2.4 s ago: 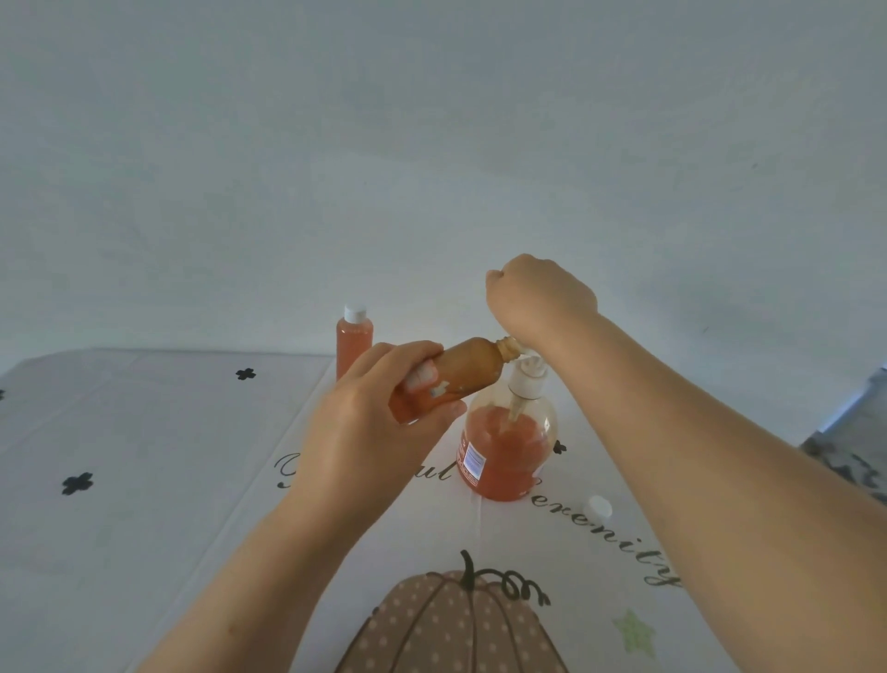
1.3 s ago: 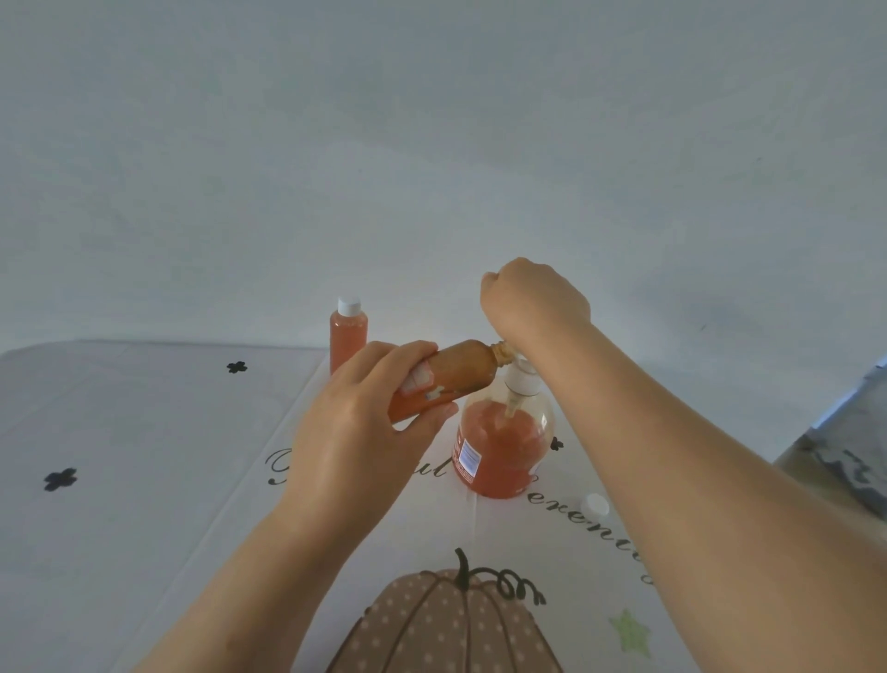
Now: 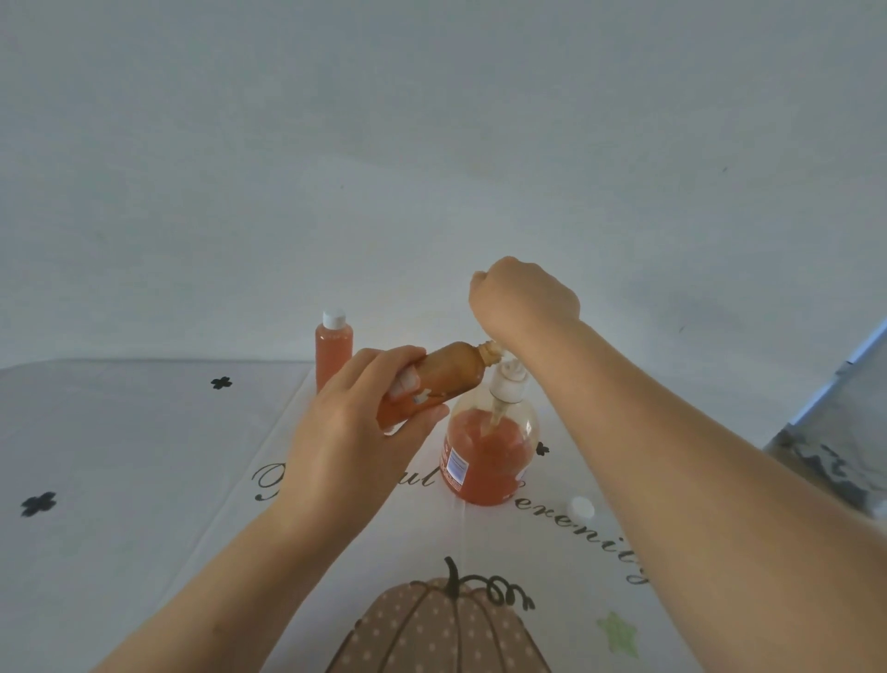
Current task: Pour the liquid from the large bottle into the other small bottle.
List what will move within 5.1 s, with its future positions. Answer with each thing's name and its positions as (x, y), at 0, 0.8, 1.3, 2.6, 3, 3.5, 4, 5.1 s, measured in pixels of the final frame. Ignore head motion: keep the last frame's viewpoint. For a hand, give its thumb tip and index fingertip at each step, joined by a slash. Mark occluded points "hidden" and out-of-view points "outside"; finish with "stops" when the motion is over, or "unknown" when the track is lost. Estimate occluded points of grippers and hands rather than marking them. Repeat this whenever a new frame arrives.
left hand: (439, 413)/(423, 357) (440, 411)/(421, 352) (436, 417)/(421, 359) (442, 416)/(429, 362) (438, 421)/(425, 366) (439, 418)/(424, 362) (443, 416)/(425, 360) (455, 415)/(440, 376)
right hand: (501, 284)/(495, 308) (503, 287)/(496, 309) (500, 307)/(492, 326) (489, 284)/(495, 310) (483, 289)/(491, 317) (485, 285)/(494, 316) (480, 274)/(494, 309) (498, 253)/(489, 286)

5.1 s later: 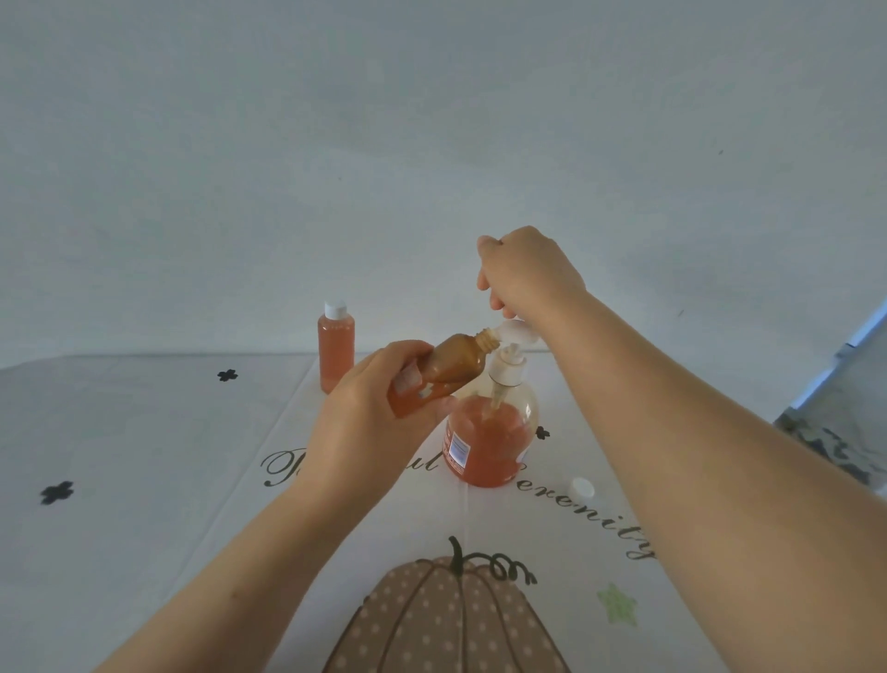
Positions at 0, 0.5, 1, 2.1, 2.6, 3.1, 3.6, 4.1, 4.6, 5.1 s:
left hand: (456, 399)/(440, 361) (444, 396)/(428, 354) (432, 400)/(420, 356) (434, 396)/(424, 347) stops
right hand: (496, 241)/(488, 274) (498, 261)/(503, 302) (496, 274)/(501, 306) (492, 276)/(501, 305) (495, 288)/(499, 314) (496, 281)/(499, 308) (497, 291)/(497, 316) (496, 294)/(495, 315) (499, 285)/(501, 311) (498, 296)/(499, 317)

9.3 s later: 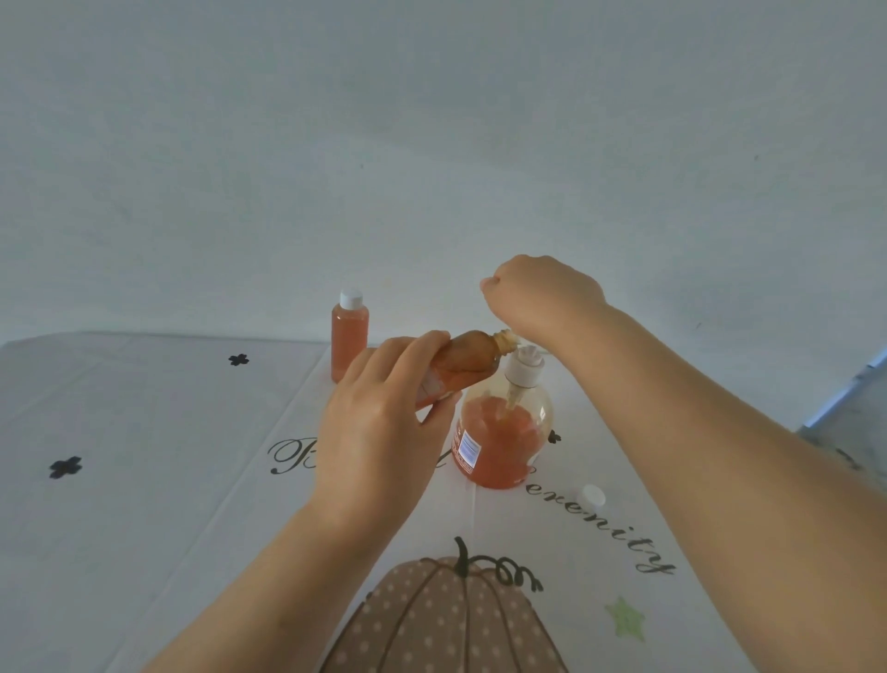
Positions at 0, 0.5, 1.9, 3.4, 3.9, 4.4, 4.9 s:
left hand: (447, 389)/(440, 338) (447, 391)/(441, 344) (461, 389)/(444, 324) stops

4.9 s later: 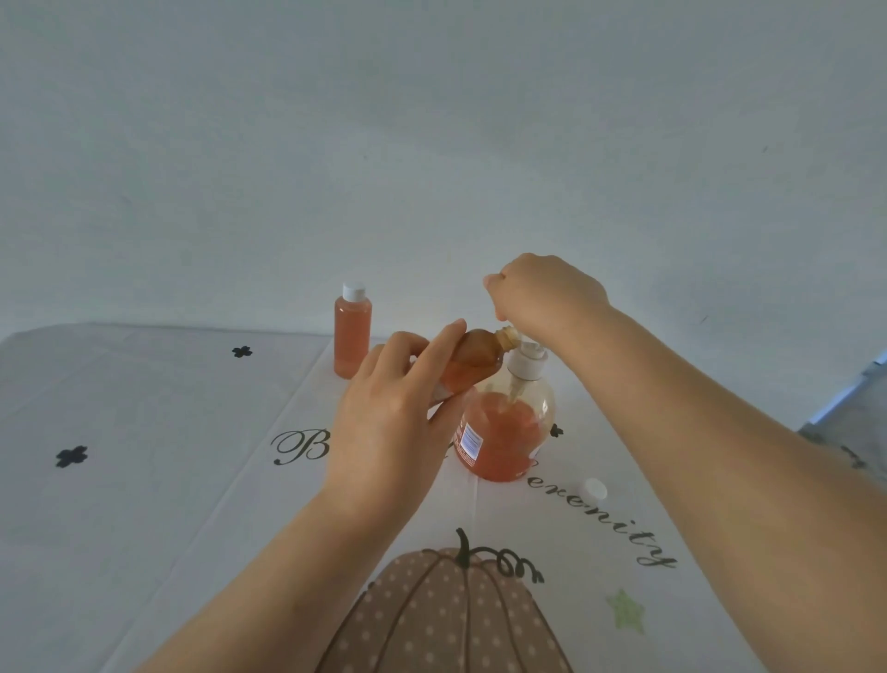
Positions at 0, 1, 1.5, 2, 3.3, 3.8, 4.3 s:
left hand: (463, 388)/(455, 325) (462, 387)/(453, 324) (466, 389)/(444, 327) (467, 392)/(446, 331) (480, 389)/(463, 341) (488, 389)/(461, 342) (482, 395)/(463, 337)
right hand: (512, 286)/(510, 311) (514, 276)/(518, 305) (513, 260)/(524, 299) (513, 283)/(514, 313) (507, 273)/(503, 296) (521, 292)/(520, 299) (517, 296)/(512, 305)

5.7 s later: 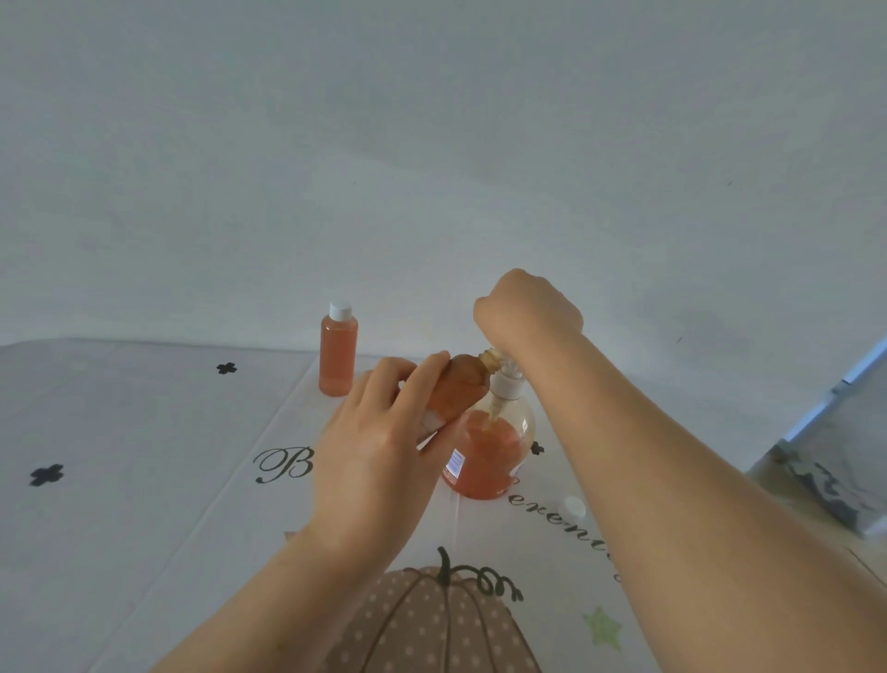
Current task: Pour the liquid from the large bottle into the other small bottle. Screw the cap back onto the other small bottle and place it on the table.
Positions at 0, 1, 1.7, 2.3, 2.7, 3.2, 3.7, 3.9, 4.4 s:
small amber bottle: (448, 393) (447, 391) (443, 392) (446, 394) (447, 393) (440, 390) (459, 405) (497, 452) (513, 494)
left hand: (462, 406)/(442, 357) (456, 410)/(440, 355) (454, 416)/(429, 358) (464, 416)/(439, 374) (463, 416)/(439, 371) (459, 413)/(437, 366) (485, 430)/(470, 384) (538, 476)/(517, 435) (548, 529)/(516, 461)
right hand: (503, 313)/(502, 322) (499, 319)/(496, 326) (501, 321)/(497, 325) (503, 326)/(499, 326) (500, 323)/(498, 326) (514, 298)/(494, 309) (604, 329)/(581, 317) (593, 421)/(582, 414) (570, 506)/(561, 489)

